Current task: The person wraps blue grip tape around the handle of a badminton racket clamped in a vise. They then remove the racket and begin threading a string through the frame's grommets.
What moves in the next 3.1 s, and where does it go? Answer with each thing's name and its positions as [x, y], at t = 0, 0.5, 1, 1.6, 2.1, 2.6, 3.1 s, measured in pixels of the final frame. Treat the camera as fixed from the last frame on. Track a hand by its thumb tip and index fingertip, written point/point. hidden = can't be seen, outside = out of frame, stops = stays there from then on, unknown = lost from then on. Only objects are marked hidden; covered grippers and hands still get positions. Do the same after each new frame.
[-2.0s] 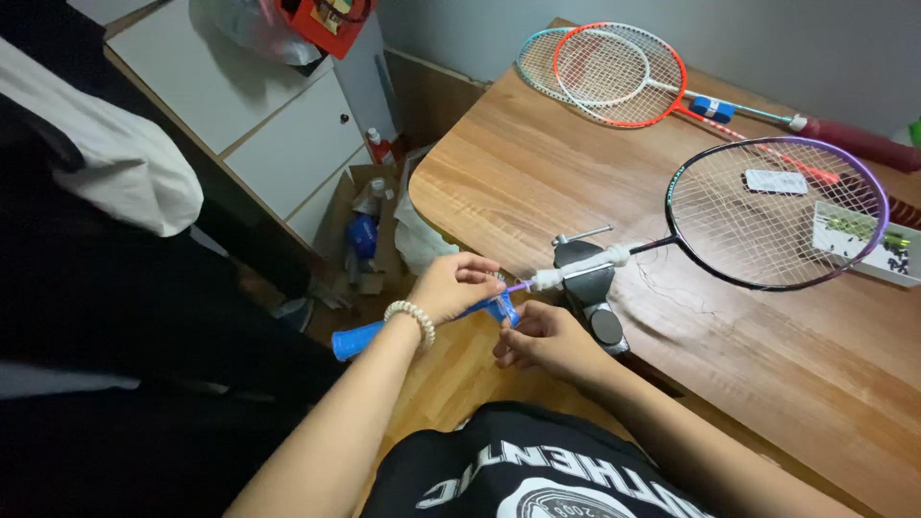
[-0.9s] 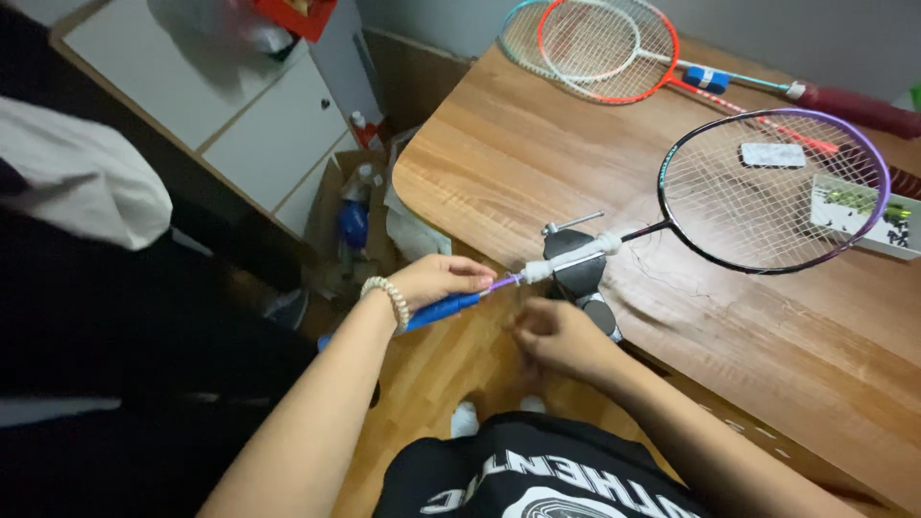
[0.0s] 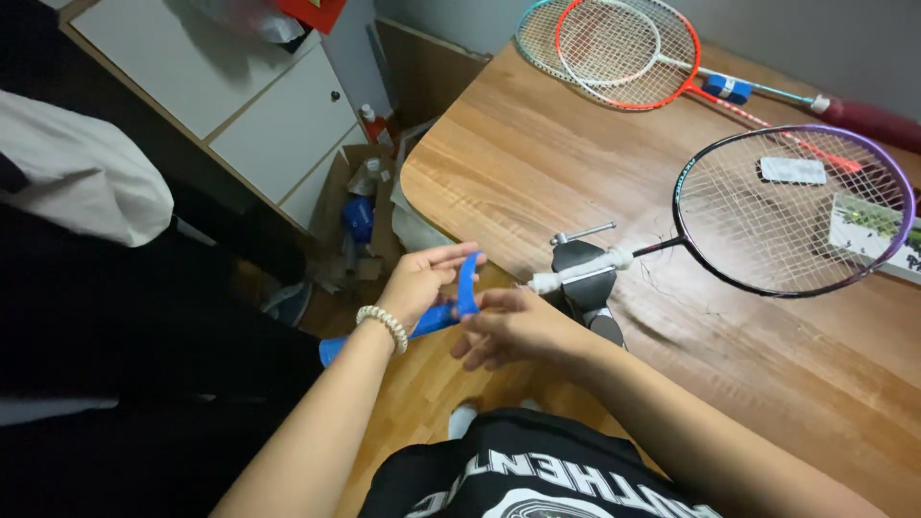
blue grip tape strip: [466, 292] [493, 322] [454, 308] [461, 295] [484, 342] [460, 348] [471, 316]
left hand: [455, 270]/[475, 249] [467, 279]/[477, 276] [470, 286]/[469, 286] [452, 269]/[452, 250] [463, 285]/[465, 270] [458, 291]/[453, 298] [467, 295]/[467, 291]
right hand: [467, 319]/[460, 321] [516, 353]/[511, 355] [511, 366]/[496, 325] [458, 327]/[456, 330] [520, 367]/[522, 373] [538, 405]/[550, 373] [469, 326]/[466, 317]

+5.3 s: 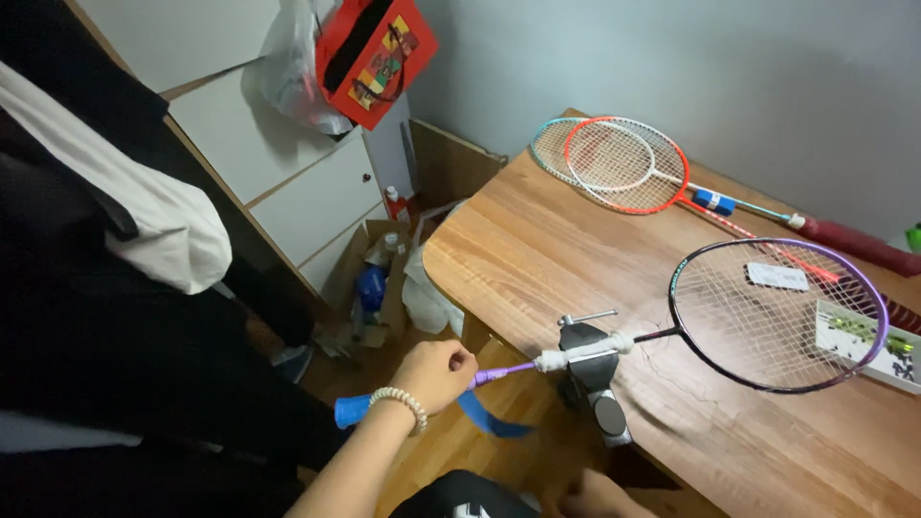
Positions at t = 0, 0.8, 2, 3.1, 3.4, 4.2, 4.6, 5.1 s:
blue grip tape strip: [479, 414] [464, 367] [498, 441] [432, 382] [462, 399] [499, 451] [418, 375] [423, 392]
left hand: [475, 364]/[466, 366] [458, 340]/[449, 319] [457, 356]/[459, 347] [437, 326]/[443, 323] [426, 326]/[437, 320] [458, 355]/[427, 390] [437, 340]/[439, 337] [415, 363]/[413, 345]
right hand: [549, 498]/[555, 502] [456, 389]/[452, 390] outside/[599, 502] [440, 403]/[432, 410] [481, 455]/[482, 453] outside [469, 434]/[470, 413] [416, 427]/[417, 422]

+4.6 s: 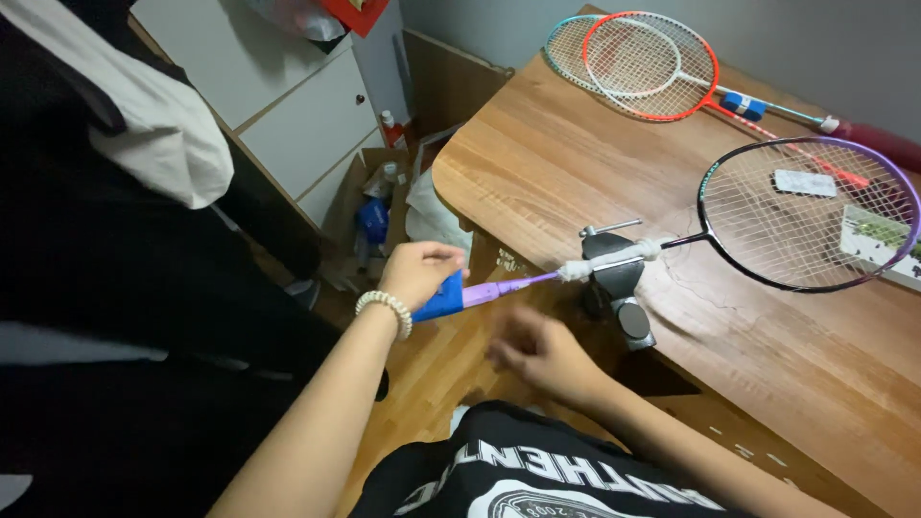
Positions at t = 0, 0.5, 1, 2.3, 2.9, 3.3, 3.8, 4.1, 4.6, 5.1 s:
blue grip tape strip: [443, 298] [452, 312] [510, 383] [464, 314] [511, 387] [477, 354] [435, 293] [442, 312] [501, 388] [455, 384]
left hand: [461, 263]/[462, 260] [444, 282]/[439, 266] [442, 316]/[432, 318] [426, 281]/[425, 266] [429, 310]/[429, 310] [429, 308]/[426, 288] [429, 288]/[435, 270] [419, 298]/[421, 278] [425, 321]/[428, 303] [427, 323]/[433, 312]
right hand: [499, 351]/[498, 332] [448, 345]/[447, 341] [560, 425]/[562, 420] [472, 344]/[469, 341] [582, 425]/[582, 424] [600, 440]/[607, 440] [435, 321]/[432, 307] [446, 336]/[440, 337] [546, 418]/[544, 409] [504, 354]/[517, 325]

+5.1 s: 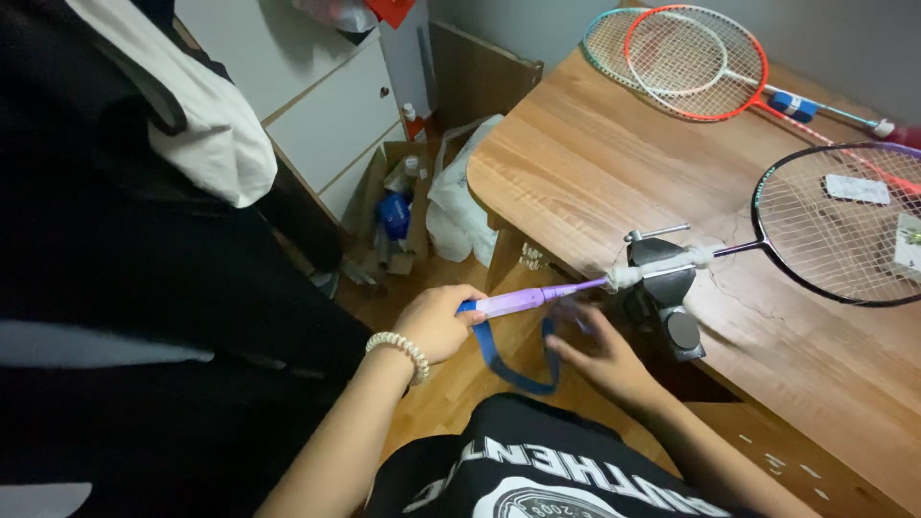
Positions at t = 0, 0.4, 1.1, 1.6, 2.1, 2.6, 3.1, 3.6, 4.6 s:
blue grip tape strip: [511, 377] [470, 330] [475, 288] [544, 378] [521, 389] [515, 361] [545, 370] [501, 360] [543, 376]
left hand: [481, 316]/[484, 305] [478, 307]/[458, 274] [468, 266]/[482, 264] [472, 309]/[473, 297] [472, 302]/[475, 301] [471, 302]/[476, 302] [471, 299]/[474, 299] [468, 307]/[459, 291] [454, 311]/[455, 297]
right hand: [553, 346]/[562, 316] [542, 310]/[535, 326] [471, 311]/[467, 315] [568, 398]/[569, 392] [573, 330]/[561, 354] [571, 334]/[582, 314] [568, 359]/[580, 368] [559, 356]/[576, 343] [585, 395]/[580, 393]

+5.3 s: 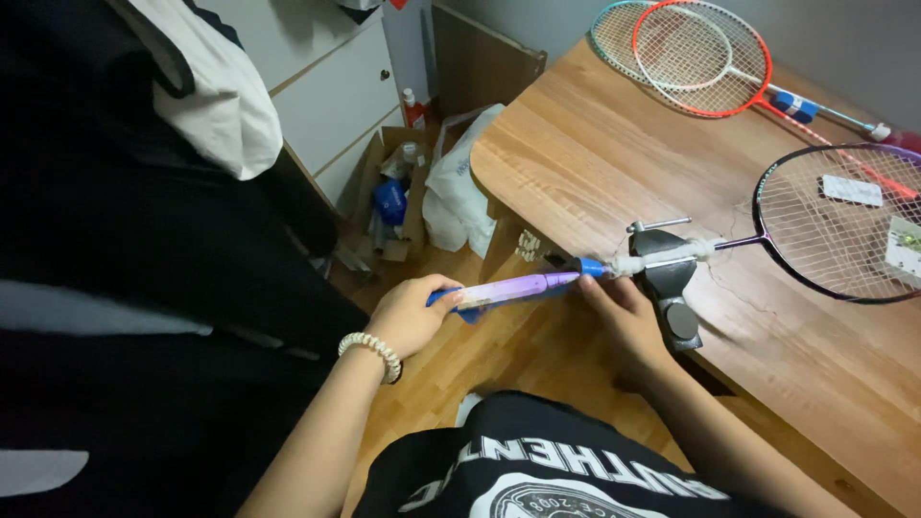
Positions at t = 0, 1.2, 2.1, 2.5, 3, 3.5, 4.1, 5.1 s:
blue grip tape strip: [532, 294] [461, 359] [451, 286] [460, 301] [543, 386] [540, 392] [545, 379] [506, 325]
left hand: [459, 297]/[458, 293] [456, 298]/[456, 298] [457, 296]/[439, 254] [438, 284]/[443, 272] [444, 292]/[452, 284] [443, 294]/[451, 293] stops
right hand: [585, 288]/[581, 284] [559, 367]/[562, 376] [433, 314]/[449, 313] [467, 315]/[461, 320] [585, 414]/[586, 409] [588, 397]/[603, 379] [591, 360]/[593, 365] [578, 300]/[570, 302]

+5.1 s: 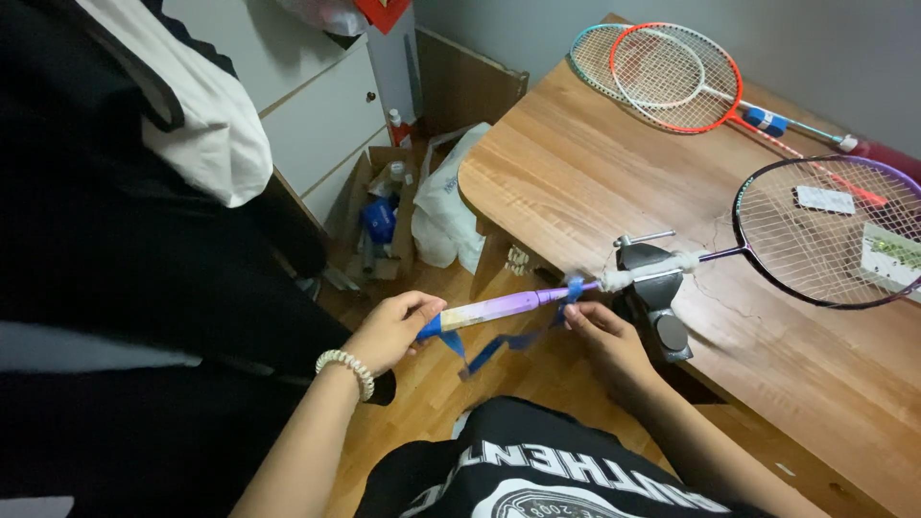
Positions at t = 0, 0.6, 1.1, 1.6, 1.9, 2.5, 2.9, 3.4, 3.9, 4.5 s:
blue grip tape strip: [504, 342] [453, 355] [435, 295] [546, 381] [553, 406] [519, 333] [527, 392] [488, 351] [447, 382] [518, 362]
left hand: [439, 307]/[446, 316] [439, 308]/[433, 289] [434, 279]/[427, 262] [439, 305]/[437, 303] [440, 304]/[437, 305] [446, 301]/[435, 317] [441, 299]/[431, 321] [440, 299]/[431, 323] stops
right hand: [574, 316]/[566, 317] [502, 350]/[506, 355] [423, 316]/[427, 323] [584, 389]/[591, 390] [599, 412]/[603, 410] [559, 323]/[558, 313] [576, 338]/[575, 352] [555, 306]/[551, 312] [578, 392]/[585, 387] [561, 351]/[549, 352]

